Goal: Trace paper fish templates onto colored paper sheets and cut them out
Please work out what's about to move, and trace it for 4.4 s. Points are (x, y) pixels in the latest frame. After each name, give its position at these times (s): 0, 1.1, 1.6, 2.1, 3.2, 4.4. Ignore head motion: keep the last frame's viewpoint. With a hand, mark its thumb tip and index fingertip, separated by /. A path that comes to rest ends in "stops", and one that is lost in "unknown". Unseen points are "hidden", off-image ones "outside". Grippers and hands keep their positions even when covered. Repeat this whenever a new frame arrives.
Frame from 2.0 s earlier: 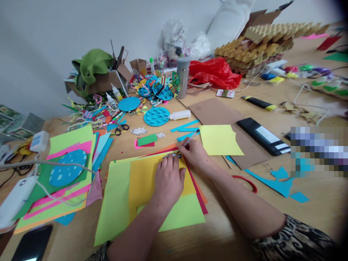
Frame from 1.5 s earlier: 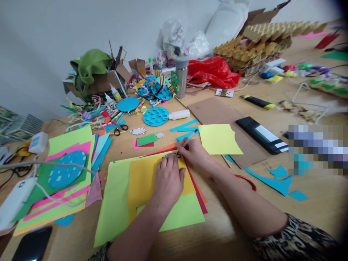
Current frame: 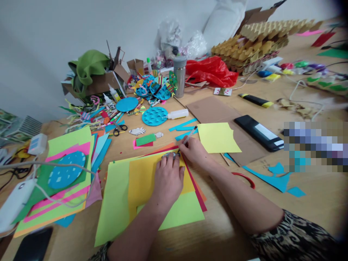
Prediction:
pen with black cap: (188, 139) (193, 143) stops

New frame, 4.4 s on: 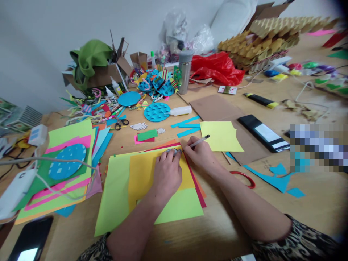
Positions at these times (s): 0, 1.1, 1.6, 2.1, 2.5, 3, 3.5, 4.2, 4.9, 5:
pen with black cap: (196, 143) (194, 144) (195, 144) (192, 147) (190, 149) (190, 149) (192, 147) stops
left hand: (176, 163)/(181, 153) (175, 162)/(180, 153) (173, 160)/(180, 153) (164, 161)/(176, 151) (164, 162)/(176, 153) (166, 161)/(176, 153) (166, 162)/(178, 155) stops
right hand: (186, 146)/(189, 149) (185, 148)/(188, 150) (185, 148)/(188, 151) (176, 153)/(182, 154) (177, 154)/(182, 155) (178, 154)/(182, 155) (179, 153)/(184, 154) (182, 151)/(186, 153) stops

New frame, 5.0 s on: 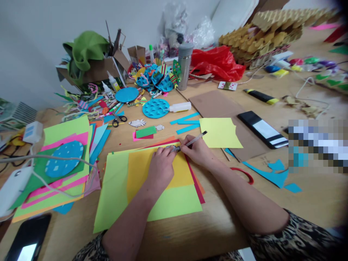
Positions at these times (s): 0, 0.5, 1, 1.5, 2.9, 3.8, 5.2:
pen with black cap: (192, 141) (193, 141) (193, 141) (193, 140) (191, 146) (188, 141) (168, 134)
left hand: (167, 161)/(177, 151) (167, 161)/(177, 151) (168, 160)/(177, 149) (169, 160)/(178, 149) (170, 161)/(178, 150) (176, 164)/(176, 156) (178, 167)/(175, 154)
right hand: (181, 147)/(186, 148) (181, 145)/(185, 148) (180, 145)/(186, 148) (182, 145)/(188, 147) (182, 142)/(182, 146) (180, 142)/(180, 144) (160, 140)/(164, 144)

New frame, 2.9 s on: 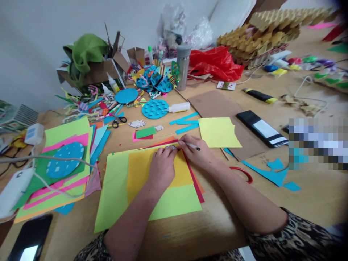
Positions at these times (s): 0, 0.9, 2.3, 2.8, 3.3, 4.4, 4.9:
pen with black cap: (190, 146) (187, 141) (167, 135) (166, 135) stops
left hand: (169, 161)/(178, 150) (176, 164)/(175, 156) (177, 167)/(175, 154) (178, 167)/(175, 155) stops
right hand: (181, 142)/(181, 146) (179, 142)/(179, 144) (160, 140)/(163, 144) (160, 141)/(163, 144) stops

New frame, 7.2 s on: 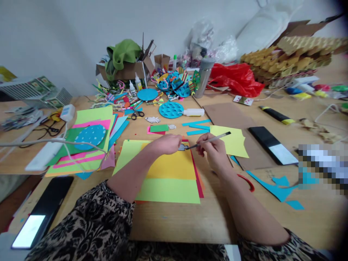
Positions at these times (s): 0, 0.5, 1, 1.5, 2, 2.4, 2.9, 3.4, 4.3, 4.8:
pen with black cap: (209, 141) (190, 149) (189, 149) (188, 149) (191, 147) (191, 148) (191, 147) stops
right hand: (199, 143)/(198, 144) (180, 149)/(180, 150) (180, 149)/(179, 150) (180, 149)/(179, 150) (182, 149)/(182, 151) (183, 149)/(183, 151) (184, 149)/(183, 152) (184, 149)/(184, 152) (185, 150)/(185, 152) (187, 149)/(186, 151)

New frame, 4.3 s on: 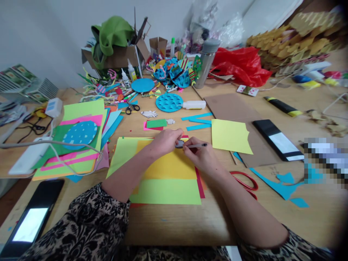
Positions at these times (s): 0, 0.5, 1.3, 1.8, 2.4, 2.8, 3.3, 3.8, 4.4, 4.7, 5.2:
pen with black cap: (194, 146) (194, 145) (196, 144) (198, 143) (200, 141) (199, 141) (200, 141) (214, 136) (193, 140) stops
left hand: (175, 142)/(179, 142) (174, 142)/(179, 142) (174, 142)/(179, 142) (173, 142)/(178, 142) (173, 142)/(179, 142) (173, 142)/(178, 142) (173, 142)/(179, 142) (172, 142)/(179, 142) (166, 157)/(171, 153) (167, 158)/(171, 157) (167, 157)/(170, 158)
right hand: (185, 148)/(185, 150) (187, 147)/(186, 150) (188, 146)/(188, 150) (188, 146)/(189, 150) (190, 145)/(190, 148) (190, 145)/(191, 148) (191, 145)/(191, 148) (201, 134)/(199, 136) (189, 143)/(184, 139) (187, 144)/(182, 140) (190, 143)/(186, 140)

